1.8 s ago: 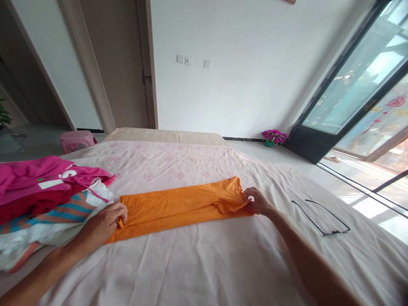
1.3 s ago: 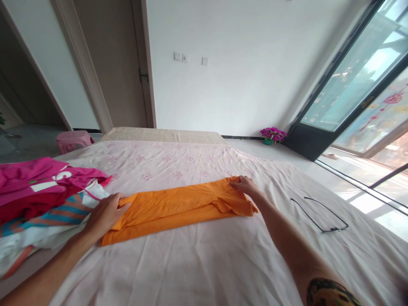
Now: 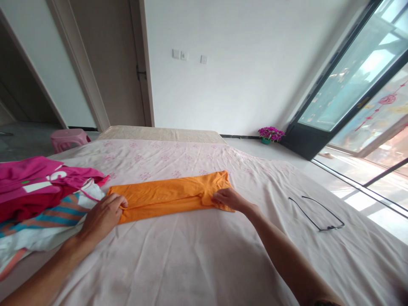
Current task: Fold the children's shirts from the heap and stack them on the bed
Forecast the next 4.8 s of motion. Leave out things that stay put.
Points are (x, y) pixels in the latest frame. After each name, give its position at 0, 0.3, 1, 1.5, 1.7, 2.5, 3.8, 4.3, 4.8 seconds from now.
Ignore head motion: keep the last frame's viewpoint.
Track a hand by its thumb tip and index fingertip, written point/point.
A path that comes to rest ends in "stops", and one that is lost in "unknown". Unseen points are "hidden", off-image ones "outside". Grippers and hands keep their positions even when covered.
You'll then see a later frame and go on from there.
left hand: (117, 209)/(123, 208) (128, 206)/(137, 200) (208, 197)/(204, 187) (212, 196)/(207, 187) (208, 196)/(207, 190) (204, 206)/(210, 204) (128, 188)/(139, 188) (136, 194)/(138, 184) (109, 187)/(106, 192)
right hand: (216, 194)/(217, 199) (232, 188)/(232, 184) (226, 183)/(222, 176) (229, 182)/(226, 177) (228, 180)/(226, 174) (240, 189)/(232, 187) (198, 184)/(198, 175) (213, 186)/(213, 177) (211, 184)/(209, 178)

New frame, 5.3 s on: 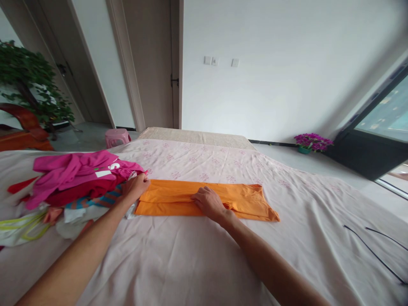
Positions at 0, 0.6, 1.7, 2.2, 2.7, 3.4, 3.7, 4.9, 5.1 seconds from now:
orange T-shirt with yellow lettering: (201, 199) (201, 200) (200, 201) (199, 200) (199, 200) (226, 201) (225, 201) (200, 199) (191, 201)
left hand: (148, 181)/(147, 184) (170, 187)/(170, 177) (163, 198)/(161, 189) (152, 191)/(149, 189) (161, 183)/(159, 180) (217, 193)/(216, 189) (213, 189)/(216, 184) (171, 184)/(167, 173) (159, 186)/(155, 175)
right hand: (196, 201)/(193, 201) (216, 187)/(211, 186) (247, 197)/(245, 188) (203, 198)/(202, 184) (200, 203)/(198, 190) (230, 186)/(226, 183) (230, 185)/(225, 181) (234, 184)/(229, 179) (223, 191)/(221, 182)

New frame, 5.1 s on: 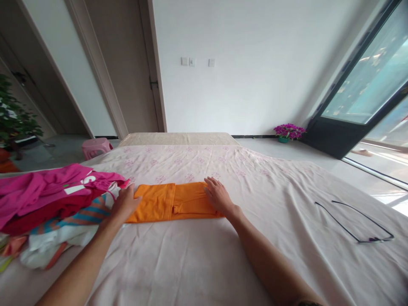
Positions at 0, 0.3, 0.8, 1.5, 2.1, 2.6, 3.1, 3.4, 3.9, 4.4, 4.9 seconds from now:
orange T-shirt with yellow lettering: (176, 202) (177, 202) (181, 202) (183, 201) (181, 201) (174, 202) (170, 201) (175, 196) (193, 197) (201, 200) (201, 200)
left hand: (141, 193)/(137, 182) (175, 194)/(171, 184) (179, 199)/(176, 188) (179, 200)/(178, 189) (180, 201)/(179, 189) (145, 189)/(140, 184) (141, 189)/(140, 187) (157, 178)/(159, 175) (188, 181)/(188, 175) (195, 193)/(193, 182) (201, 199)/(197, 187)
right hand: (206, 187)/(205, 179) (199, 197)/(200, 186) (204, 193)/(207, 183) (206, 192)/(207, 183) (204, 189)/(205, 180) (188, 205)/(188, 190) (171, 219)/(170, 199) (173, 213)/(171, 201) (200, 179)/(190, 183) (203, 190)/(201, 185) (205, 194)/(205, 184)

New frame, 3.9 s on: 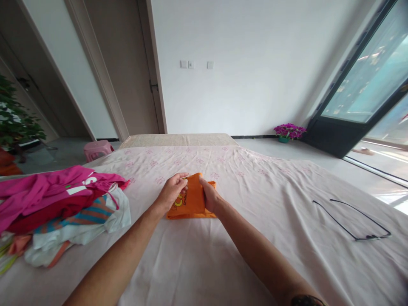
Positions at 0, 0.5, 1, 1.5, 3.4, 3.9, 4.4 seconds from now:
orange T-shirt with yellow lettering: (191, 197) (199, 200) (199, 200) (196, 198) (170, 201) (172, 202) (175, 200)
left hand: (186, 181)/(187, 175) (194, 193)/(191, 183) (199, 199)/(196, 187) (214, 212)/(211, 198) (128, 201)/(123, 194) (167, 200)/(162, 194) unknown
right hand: (198, 179)/(188, 183) (201, 190)/(199, 185) (203, 194)/(203, 184) (225, 193)/(220, 186) (206, 201)/(200, 195) stops

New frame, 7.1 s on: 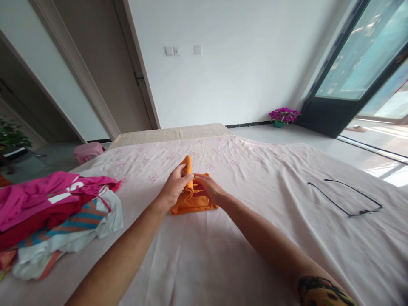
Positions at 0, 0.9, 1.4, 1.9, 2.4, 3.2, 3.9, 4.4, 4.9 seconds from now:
orange T-shirt with yellow lettering: (191, 192) (194, 190) (191, 194) (192, 196) (208, 182) (228, 165) (226, 167) stops
magenta T-shirt with white and green print: (45, 194) (45, 194) (45, 194) (45, 194) (45, 194) (45, 194) (45, 194) (10, 201) (41, 180)
left hand: (195, 174)/(192, 165) (198, 194)/(194, 183) (195, 207)/(193, 190) (188, 229)/(193, 210) (184, 225)/(191, 212) (164, 206)/(171, 200) (165, 209)/(173, 202) (72, 183)/(66, 177) (120, 191)/(119, 195)
right hand: (194, 175)/(188, 181) (206, 182)/(206, 169) (203, 199)/(205, 183) (210, 183)/(213, 180) unknown

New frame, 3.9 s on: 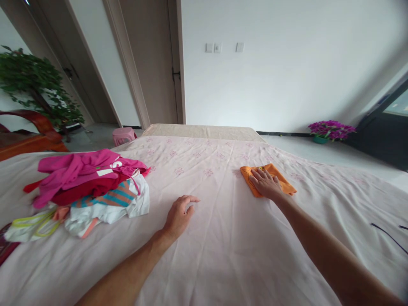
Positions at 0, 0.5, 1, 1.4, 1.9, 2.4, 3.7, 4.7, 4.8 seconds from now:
magenta T-shirt with white and green print: (83, 170) (76, 170) (105, 157) (182, 210) (182, 208) (180, 207) (202, 205) (199, 234) (199, 232)
left hand: (190, 208)/(199, 202) (116, 163)/(113, 156) (156, 181)/(152, 183) (175, 194)/(177, 188) (170, 199)/(174, 191) (157, 191)/(155, 185) (174, 177)/(173, 175) (172, 226)/(177, 207) (168, 232)/(172, 225)
right hand: (253, 178)/(251, 174) (234, 190)/(233, 182) (235, 189)/(233, 182) (245, 190)/(246, 174) (255, 182)/(248, 170) (250, 179)/(245, 170) (255, 169)/(255, 165) (253, 210)/(247, 210) (270, 229)/(252, 212)

